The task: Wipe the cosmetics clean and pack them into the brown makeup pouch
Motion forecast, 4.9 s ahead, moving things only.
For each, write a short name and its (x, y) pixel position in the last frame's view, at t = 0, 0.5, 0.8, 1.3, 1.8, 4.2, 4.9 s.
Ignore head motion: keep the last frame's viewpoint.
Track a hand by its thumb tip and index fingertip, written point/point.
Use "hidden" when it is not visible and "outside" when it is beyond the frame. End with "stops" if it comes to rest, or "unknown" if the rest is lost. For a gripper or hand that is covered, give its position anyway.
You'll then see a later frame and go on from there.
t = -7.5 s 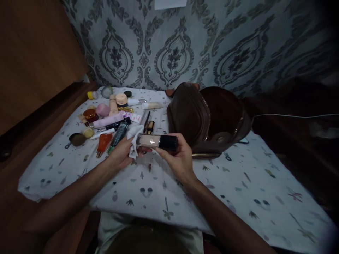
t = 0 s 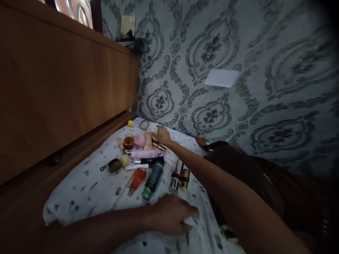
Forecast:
white wipe: (190, 221) (189, 218) (188, 217) (188, 215) hidden (176, 201) (177, 200)
frosted jar with gold lid: (144, 125) (140, 123) (141, 121) (162, 130) (191, 184) (194, 198) (188, 200)
right hand: (152, 132)/(156, 126) (139, 123)/(142, 121) (138, 119)/(140, 115) (167, 123)/(161, 124) (201, 183)/(197, 178) (206, 217)/(204, 189) (194, 222)/(193, 187)

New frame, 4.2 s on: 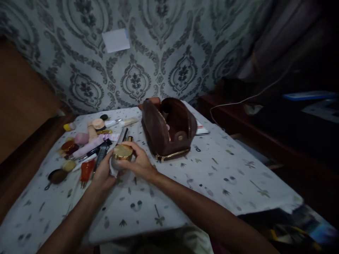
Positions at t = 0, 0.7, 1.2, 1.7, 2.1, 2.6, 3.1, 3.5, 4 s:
white wipe: (113, 167) (115, 165) (116, 164) (108, 157) (113, 152) (107, 150) (118, 156) (107, 150) (110, 152)
frosted jar with gold lid: (122, 155) (113, 160) (124, 153) (119, 156) (124, 150) (120, 154) (123, 155) (118, 154) (119, 153)
right hand: (115, 163)/(119, 146) (113, 172)/(114, 149) (121, 160)/(124, 147) (118, 165)/(116, 148) (119, 156)/(127, 144) (117, 156)/(121, 146) (123, 148)/(125, 152) stops

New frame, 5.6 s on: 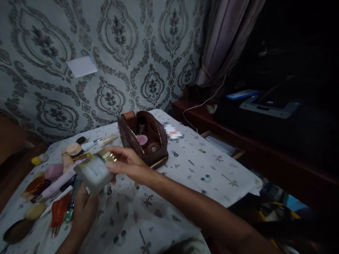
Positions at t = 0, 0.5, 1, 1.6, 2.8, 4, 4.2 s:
frosted jar with gold lid: (96, 171) (142, 115) (142, 126) (142, 132) hidden (134, 123) (134, 123)
left hand: (103, 181)/(106, 177) (140, 162)/(152, 146) (137, 166)/(154, 148) (140, 167)/(156, 159) (143, 166)/(157, 159) (140, 168)/(156, 159) (141, 168)/(156, 159)
right hand: (105, 164)/(99, 156) (138, 113)/(141, 111) (140, 130)/(141, 123) (146, 138)/(142, 134) (133, 126)/(132, 125) unknown

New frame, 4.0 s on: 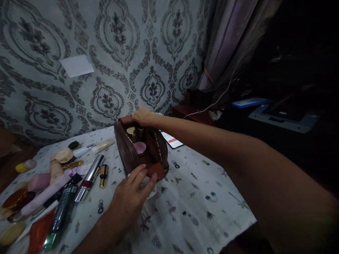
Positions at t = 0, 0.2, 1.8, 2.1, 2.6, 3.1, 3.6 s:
white wipe: (150, 188) (149, 188) (148, 187) (149, 188) (142, 182) (108, 193) hidden
left hand: (135, 186)/(154, 176) (136, 186)/(154, 176) (139, 183)/(155, 175) (139, 184)/(155, 176) (135, 188)/(154, 175) (103, 204)/(116, 192) (105, 214)/(113, 207)

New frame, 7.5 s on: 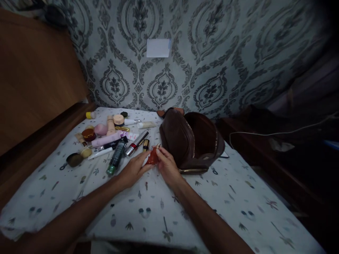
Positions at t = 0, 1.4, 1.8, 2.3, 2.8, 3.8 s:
white wipe: (147, 162) (144, 164) (146, 161) (143, 161) (140, 155) (140, 152)
orange tube with gold cap: (154, 156) (150, 156) (151, 157) (150, 157) (148, 158) (146, 162)
left hand: (153, 165)/(154, 151) (147, 150)/(150, 149) (153, 162)/(152, 151) (148, 154)/(150, 151) (145, 153)/(147, 150) (142, 150)/(144, 146)
right hand: (156, 149)/(154, 147) (157, 150)/(157, 149) (155, 150)/(154, 146) (156, 149)/(156, 150) (150, 153)/(150, 153) (147, 157)/(143, 152)

